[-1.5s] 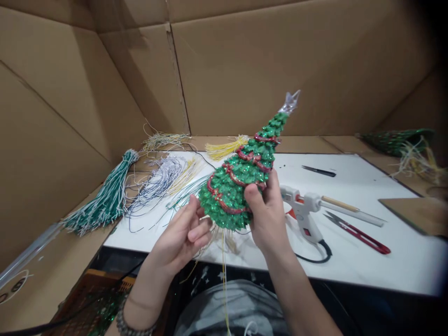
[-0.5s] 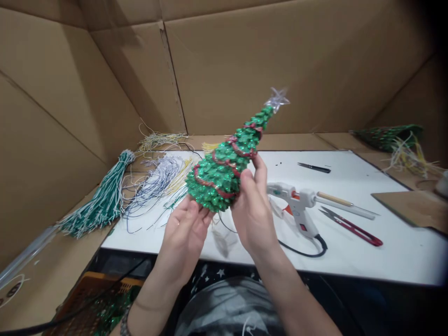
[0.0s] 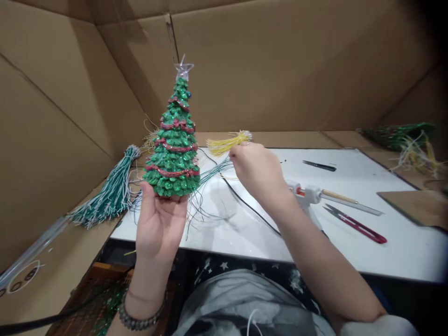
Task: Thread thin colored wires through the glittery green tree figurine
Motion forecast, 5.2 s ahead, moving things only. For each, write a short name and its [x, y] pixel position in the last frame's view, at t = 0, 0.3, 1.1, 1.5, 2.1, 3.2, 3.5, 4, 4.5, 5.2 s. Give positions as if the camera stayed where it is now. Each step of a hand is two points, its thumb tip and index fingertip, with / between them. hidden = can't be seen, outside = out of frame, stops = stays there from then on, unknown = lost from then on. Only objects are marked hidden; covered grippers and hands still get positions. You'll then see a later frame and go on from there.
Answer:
glittery green tree figurine: [174, 145] [173, 142] [183, 144] [192, 152] [194, 155] [196, 159] [198, 159] stops
yellow and white wire pair: hidden hidden hidden [278, 191] [232, 240] [216, 253] [213, 252] [220, 226] [214, 232] [229, 242]
left hand: [138, 174]/[159, 162] [133, 175]/[155, 164] [150, 174]/[164, 162] [169, 181]/[179, 172] [177, 184]/[187, 183] [185, 187]/[188, 188] [185, 188]/[190, 191] [186, 189]/[188, 192] [191, 188]/[190, 191] [188, 190]/[190, 186]
right hand: [238, 157]/[229, 163] [224, 178]/[228, 171] unknown

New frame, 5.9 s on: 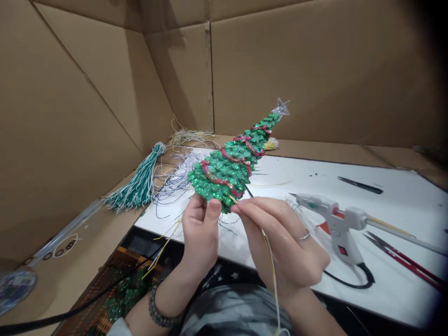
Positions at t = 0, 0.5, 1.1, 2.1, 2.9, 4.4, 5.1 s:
glittery green tree figurine: [232, 165] [245, 166] [244, 168] [254, 175] [258, 182] [266, 189] [288, 195]
yellow and white wire pair: [272, 261] [271, 265] [268, 267] [282, 276] [298, 285] [266, 264] [305, 200]
left hand: [218, 196]/[219, 192] [222, 205]/[225, 194] [225, 204]/[226, 197] [226, 207]/[228, 204] [235, 200]/[235, 214] [245, 200]/[250, 196] [242, 225]/[257, 223]
right hand: [243, 207]/[238, 206] [241, 209]/[243, 210] [240, 212]/[241, 222] [245, 220]/[245, 220] [246, 213]/[249, 222] [271, 194]/[263, 184] [309, 201]/[285, 181]

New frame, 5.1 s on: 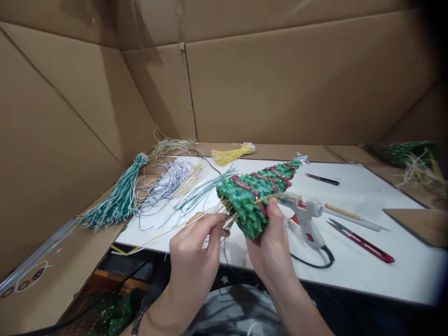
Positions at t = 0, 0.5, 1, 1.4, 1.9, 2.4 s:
glittery green tree figurine: [257, 194] [291, 186] [265, 190] [239, 193] [224, 194] [221, 194]
yellow and white wire pair: [269, 197] [212, 208] hidden hidden hidden hidden
left hand: [220, 225]/[231, 221] [202, 223]/[208, 216] unknown
right hand: [270, 197]/[255, 181] [315, 188]/[287, 169] [273, 203]/[265, 180] [244, 206]/[238, 187] [232, 205]/[251, 172] [231, 211]/[231, 223]

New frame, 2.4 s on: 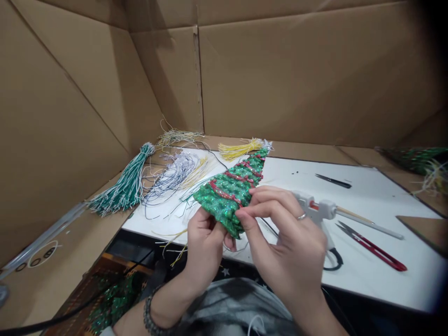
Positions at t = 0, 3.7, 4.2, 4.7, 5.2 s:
glittery green tree figurine: [232, 189] [231, 194] [232, 189] [242, 199] [239, 216]
left hand: [232, 211]/[226, 218] [214, 198]/[218, 191] [221, 192]/[221, 193] [221, 191]/[225, 195] [224, 199]/[216, 210]

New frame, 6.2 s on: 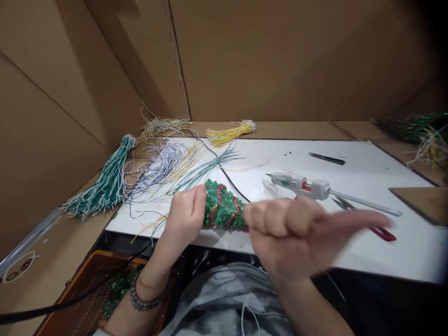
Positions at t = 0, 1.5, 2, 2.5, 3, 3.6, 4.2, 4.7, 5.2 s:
glittery green tree figurine: [227, 209] [216, 208] [219, 210] [219, 217] [222, 218] [222, 220] [220, 215] [221, 220] [222, 216]
wooden-handled awl: hidden hidden [208, 189] [213, 180] [216, 180] [230, 197] [225, 182] [211, 200] [213, 176]
right hand: [385, 208]/[293, 232] [276, 196]/[249, 221] [285, 158]/[245, 199] [264, 160]/[235, 193] [234, 148]/[229, 186] [201, 189]/[222, 214] [264, 161]/[238, 194] [223, 201]/[219, 218] [220, 165]/[207, 186]

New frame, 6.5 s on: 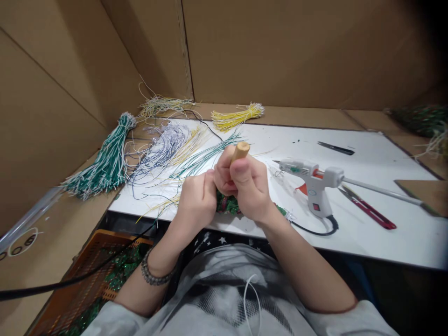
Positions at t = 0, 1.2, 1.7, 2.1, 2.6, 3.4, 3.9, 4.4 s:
wooden-handled awl: [239, 156] [276, 166] [278, 170] [297, 164] [289, 163] [284, 174] [282, 196] [282, 191]
left hand: [213, 171]/[210, 195] [211, 170]/[211, 196] [212, 170]/[210, 195] [214, 169]/[202, 191] [215, 167]/[207, 191] [212, 172]/[205, 188] [232, 195]/[215, 199] [228, 195]/[225, 196]
right hand: [236, 159]/[228, 183] [244, 143]/[251, 190] [251, 147]/[251, 191] [293, 126]/[268, 182] [279, 135]/[263, 185] [258, 154]/[257, 193] [257, 178]/[254, 207] [260, 172]/[251, 207]

